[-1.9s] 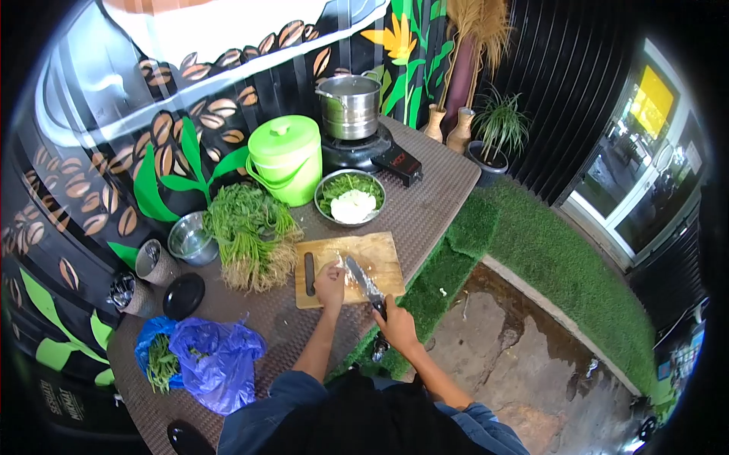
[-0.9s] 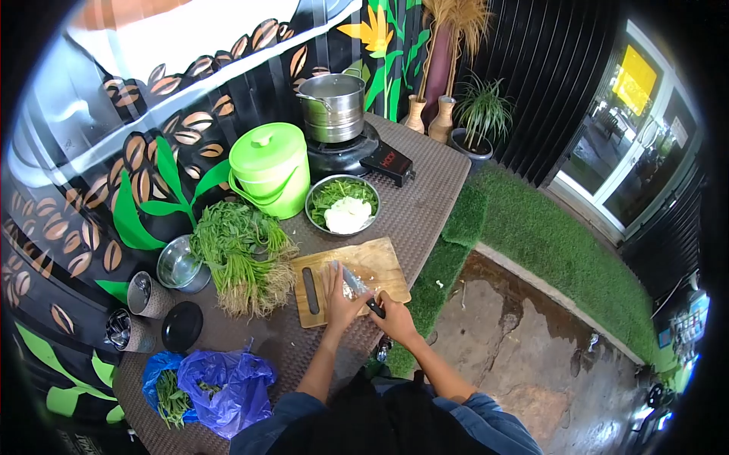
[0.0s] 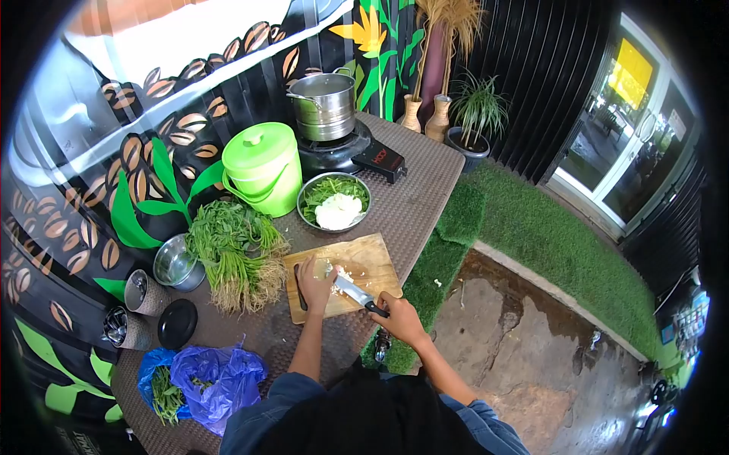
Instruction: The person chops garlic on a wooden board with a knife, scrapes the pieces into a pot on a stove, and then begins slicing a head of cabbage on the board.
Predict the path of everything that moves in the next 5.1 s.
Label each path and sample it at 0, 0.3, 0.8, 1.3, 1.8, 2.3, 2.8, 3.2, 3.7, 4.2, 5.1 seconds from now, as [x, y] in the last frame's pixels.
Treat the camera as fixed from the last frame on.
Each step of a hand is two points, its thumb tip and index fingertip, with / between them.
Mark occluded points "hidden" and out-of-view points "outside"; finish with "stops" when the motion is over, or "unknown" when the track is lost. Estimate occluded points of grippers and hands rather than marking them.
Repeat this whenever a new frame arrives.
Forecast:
black-handled kitchen knife: [359, 296] [368, 296] [366, 287] [369, 292] [370, 294] [370, 286] [363, 290] [390, 278] [394, 275] [408, 283] [380, 77]
wooden cutting board: [342, 279] [342, 279] [342, 279] [342, 279] [342, 279] [342, 279] [342, 279] [341, 278] [338, 281] [346, 294] [309, 106]
pile of chopped garlic: [341, 279] [342, 281] [343, 281] [342, 281] [342, 281] [341, 283] [341, 283] [341, 283] [336, 285] [340, 295] [307, 88]
left hand: [337, 267]/[313, 250] [338, 267]/[318, 257] [334, 268]/[336, 269] [325, 265]/[332, 260] [327, 265]/[338, 259] [316, 262]/[331, 256] [311, 267]/[327, 258] [312, 274]/[307, 270] [313, 262]/[298, 269] [297, 272]/[304, 281] [250, 71]/[275, 88]
right hand: [373, 311]/[383, 304] [383, 314]/[393, 306] [378, 310]/[390, 305] [379, 313]/[389, 306] [382, 314]/[394, 310] [381, 313]/[391, 306] [375, 313]/[385, 308] [396, 298]/[406, 297] [391, 288]/[401, 290] [399, 291]/[407, 290] [376, 88]/[380, 92]

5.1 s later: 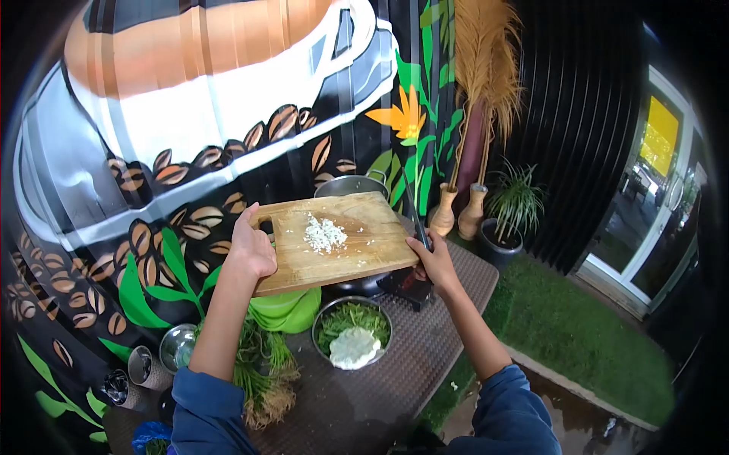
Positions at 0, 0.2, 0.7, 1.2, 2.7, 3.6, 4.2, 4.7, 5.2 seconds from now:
black-handled kitchen knife: [417, 218] [405, 204] [359, 177] [328, 193] [358, 185] [381, 175] [391, 206] [366, 199] [377, 198]
wooden cutting board: [330, 241] [336, 205] [330, 178] [328, 184] [325, 176] [333, 179] [319, 184] [325, 181] [319, 185]
pile of chopped garlic: [325, 234] [329, 203] [327, 177] [340, 176] hidden hidden hidden hidden hidden
left hand: [258, 199]/[290, 219] [260, 173]/[292, 195] [273, 168]/[299, 166] [282, 177]/[299, 173] [272, 157]/[294, 160] [269, 165]/[299, 160] [249, 177]/[281, 169] [259, 171]/[291, 164] [258, 175]/[288, 169]
right hand: [409, 235]/[414, 237] [410, 200]/[406, 206] [374, 193]/[373, 191] [346, 207]/[349, 208] [364, 195]/[367, 201] [393, 183]/[388, 198] [410, 209]/[407, 225] [387, 213]/[384, 210] [386, 205]/[385, 206]

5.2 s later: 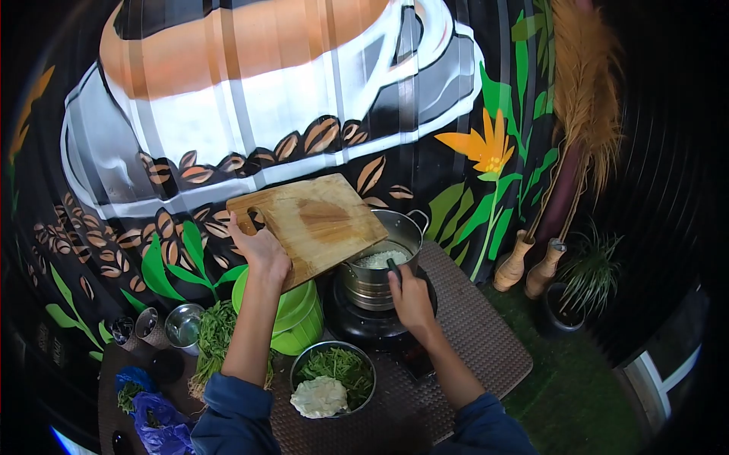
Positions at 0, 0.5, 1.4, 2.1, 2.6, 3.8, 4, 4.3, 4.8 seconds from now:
black-handled kitchen knife: [387, 256] [418, 291] outside outside outside outside outside outside outside
wooden cutting board: [308, 229] [299, 271] [265, 430] outside [283, 449] stops
pale head of cabbage: [319, 397] [319, 397] [319, 397] [319, 397] [319, 397] [313, 420] [308, 431] [301, 438] [297, 443]
left hand: [231, 208]/[284, 200] [190, 257]/[254, 253] [242, 395]/[263, 395] [266, 436]/[262, 420] [287, 438]/[270, 414] [294, 437]/[291, 417] [281, 437]/[291, 428] [272, 426]/[288, 432] [279, 436]/[280, 429]
right hand: [393, 270]/[398, 267] [427, 289]/[415, 302] [331, 440]/[343, 443] outside outside/[359, 453] outside outside outside [290, 451]/[314, 444]

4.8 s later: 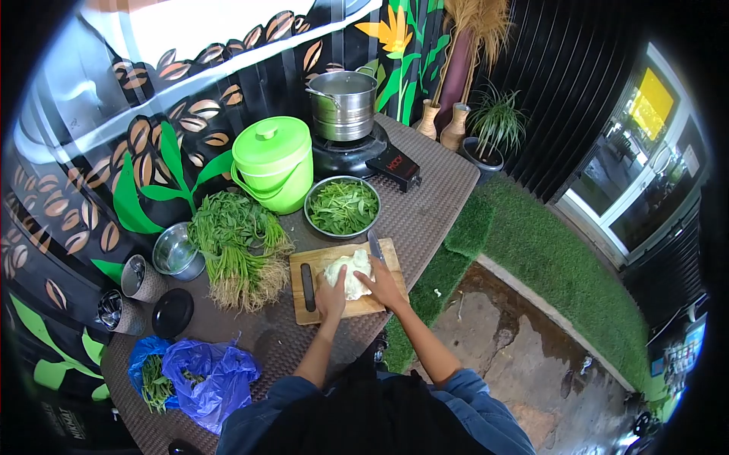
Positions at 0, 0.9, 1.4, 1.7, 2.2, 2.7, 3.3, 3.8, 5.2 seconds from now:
left hand: [337, 265]/[328, 269] [352, 264]/[340, 253] [353, 268]/[350, 258] [348, 274]/[346, 271] [353, 277]/[351, 269] [355, 264]/[340, 258] [355, 271]/[336, 263] [335, 260]/[323, 260] [334, 249]/[338, 252]
right hand: [357, 269]/[369, 254] [374, 261]/[379, 251] [376, 273]/[372, 261] [371, 279]/[374, 262] [369, 282]/[364, 272] [368, 277]/[368, 253] [360, 269]/[367, 253] [360, 264]/[363, 256] [366, 257]/[369, 257]

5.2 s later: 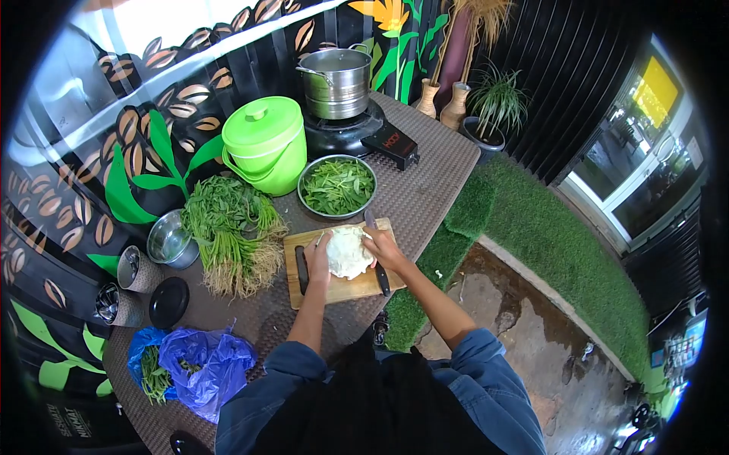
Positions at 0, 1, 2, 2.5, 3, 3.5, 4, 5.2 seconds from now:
right hand: [361, 238]/[365, 238] [360, 233]/[358, 229] [351, 233]/[361, 222] [356, 234]/[357, 229] [360, 230]/[358, 233] [361, 225]/[355, 230] [357, 230]/[354, 239] [354, 230]/[348, 233]

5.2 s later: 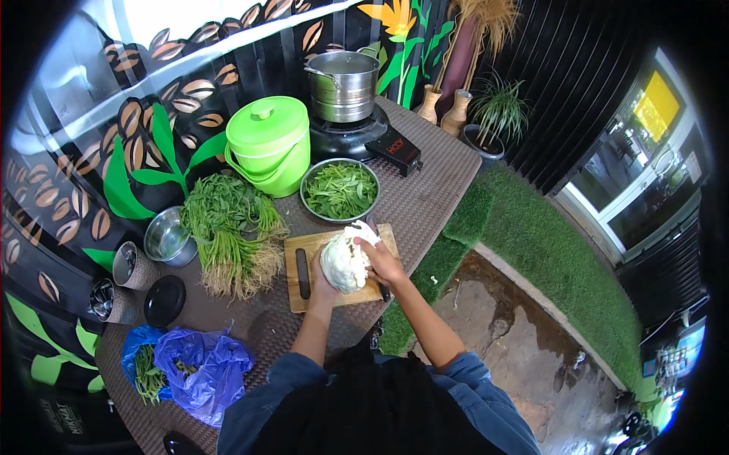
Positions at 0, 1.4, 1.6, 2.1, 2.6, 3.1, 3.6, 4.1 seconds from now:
black-handled kitchen knife: [384, 287] [384, 287] [384, 287] [384, 287] [384, 287] [384, 287] [384, 287] [376, 256]
pale head of cabbage: [345, 262] [343, 258] [341, 256] [330, 249] [337, 206] [341, 195] stops
small piece of cabbage leaf: hidden [386, 230] [388, 228] [419, 219] [354, 257] [350, 252] [352, 265] [347, 270]
left hand: [324, 240]/[343, 233] [319, 240]/[335, 232] [315, 240]/[330, 232] [299, 243]/[312, 230] [309, 191]/[326, 184] [335, 184]/[316, 183] [337, 222]/[330, 208] [345, 275]/[347, 264]
right hand: [358, 236]/[352, 239] [376, 218]/[379, 221] [377, 217]/[380, 220] [410, 207]/[411, 212] [349, 254]/[349, 252] [350, 259]/[350, 241] [367, 262]/[367, 250] [375, 284]/[386, 270]

